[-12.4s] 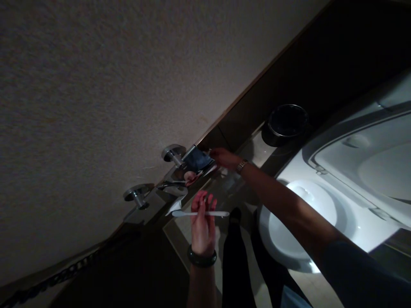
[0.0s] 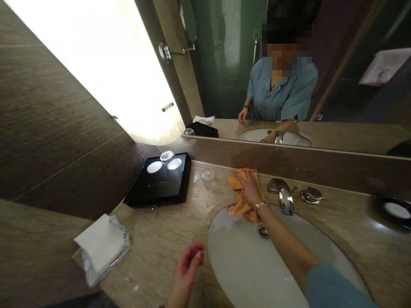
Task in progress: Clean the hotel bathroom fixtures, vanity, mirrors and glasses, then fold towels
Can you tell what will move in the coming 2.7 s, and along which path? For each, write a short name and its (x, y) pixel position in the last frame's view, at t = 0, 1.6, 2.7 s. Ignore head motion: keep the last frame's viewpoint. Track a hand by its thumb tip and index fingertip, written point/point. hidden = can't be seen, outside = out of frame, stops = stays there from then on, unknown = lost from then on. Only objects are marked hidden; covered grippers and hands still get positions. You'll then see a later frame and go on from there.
orange cleaning cloth: (245, 195) (211, 194) outside
clear drinking glass: (207, 177) outside outside
left hand: (201, 251)/(200, 249) outside outside
right hand: (242, 191)/(235, 179) (207, 186)/(208, 178) outside

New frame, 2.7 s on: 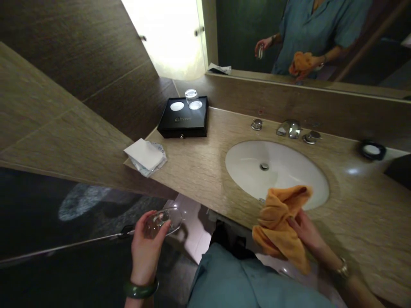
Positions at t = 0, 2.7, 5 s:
orange cleaning cloth: (283, 224) (195, 121) hidden
clear drinking glass: (164, 222) (205, 169) (205, 169)
left hand: (169, 220)/(154, 213) (161, 131)/(165, 130) (161, 130)/(165, 127)
right hand: (291, 221)/(287, 213) (195, 127)/(189, 126) unknown

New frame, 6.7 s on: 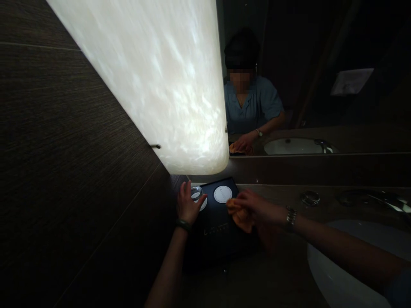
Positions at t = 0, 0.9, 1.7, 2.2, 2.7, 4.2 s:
orange cleaning cloth: hidden (278, 212) (270, 210) (267, 202) (262, 225) (252, 206)
left hand: (204, 195)/(193, 185) (232, 206)/(233, 199) (231, 206)/(232, 197) (230, 206)/(231, 196) (229, 205)/(231, 195) (221, 199)/(225, 194)

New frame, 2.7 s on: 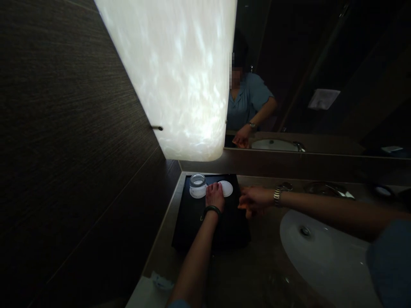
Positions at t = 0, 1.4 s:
orange cleaning cloth: (247, 207) (239, 193)
left hand: (219, 191)/(220, 183) (212, 186)/(215, 182)
right hand: (248, 202)/(242, 200) (231, 180)/(230, 173)

